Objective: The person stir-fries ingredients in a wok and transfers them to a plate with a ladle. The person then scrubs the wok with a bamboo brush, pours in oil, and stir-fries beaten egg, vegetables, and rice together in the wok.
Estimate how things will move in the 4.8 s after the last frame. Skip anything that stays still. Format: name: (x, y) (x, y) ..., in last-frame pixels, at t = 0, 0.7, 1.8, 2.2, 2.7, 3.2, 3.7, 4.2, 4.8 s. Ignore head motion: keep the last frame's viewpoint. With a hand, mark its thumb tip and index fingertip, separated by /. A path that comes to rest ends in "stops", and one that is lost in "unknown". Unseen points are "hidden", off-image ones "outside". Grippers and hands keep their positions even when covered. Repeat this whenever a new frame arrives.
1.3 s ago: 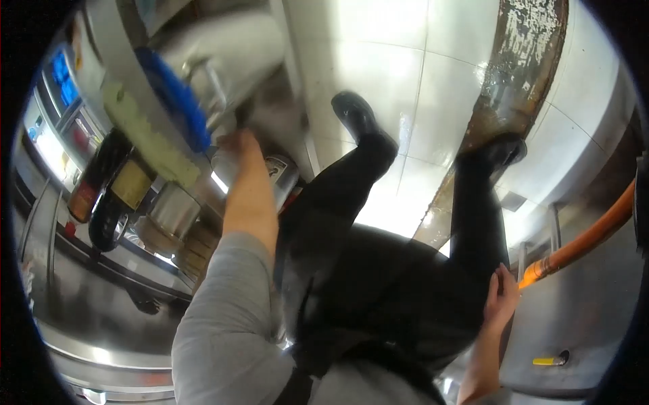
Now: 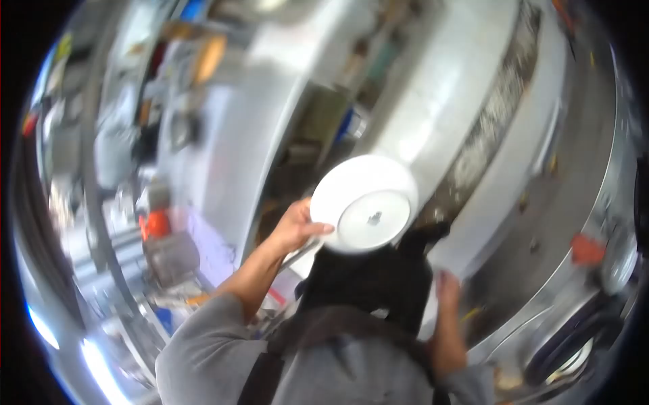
white plate: (365, 204) (189, 216) hidden hidden hidden hidden hidden hidden hidden
red cloth: (588, 249) (588, 249) (591, 251) (584, 255) (590, 285) (594, 341) (579, 349) stops
long metal ladle with wooden handle: hidden hidden (543, 388) (543, 388) (543, 388) (543, 388) outside outside (549, 400)
rice, egg and vegetable mixture: hidden (578, 346) (578, 346) (578, 346) (578, 346) (578, 346) (578, 346) (580, 352) (584, 358)
left hand: (331, 227)/(334, 202) (224, 211)/(215, 201) (593, 254)/(601, 239) (583, 266)/(592, 250) (592, 298)/(593, 282) (592, 354)/(592, 348) (592, 355)/(585, 354) (578, 355)/(580, 355) (580, 356)/(581, 356)
right hand: (439, 273)/(442, 268) (472, 296)/(471, 285) (466, 321)/(467, 324) (465, 304)/(470, 310) (464, 309)/(465, 311) (497, 389)/(494, 386) outside outside outside

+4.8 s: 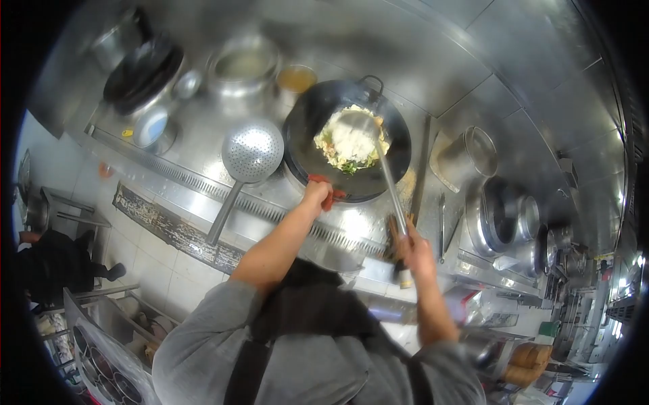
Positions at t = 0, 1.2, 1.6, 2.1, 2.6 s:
red cloth: (327, 192) (306, 226) (313, 201) (314, 195) (317, 189)
black wok: (347, 140) (340, 157) (347, 149) (349, 147) (347, 144)
long metal ladle with wooden handle: (387, 182) (380, 202) (376, 220) (373, 218) (390, 210)
rice, egg and vegetable mixture: (350, 140) (348, 131) (338, 148) (350, 148) (340, 142)
left hand: (331, 188)/(332, 182) (309, 227)/(316, 215) (317, 204)/(321, 199) (317, 200)/(320, 195) (324, 187)/(324, 179)
right hand: (402, 233)/(407, 218) (397, 256)/(404, 238) (395, 280)/(402, 262) (385, 277)/(392, 262) (404, 275)/(410, 253)

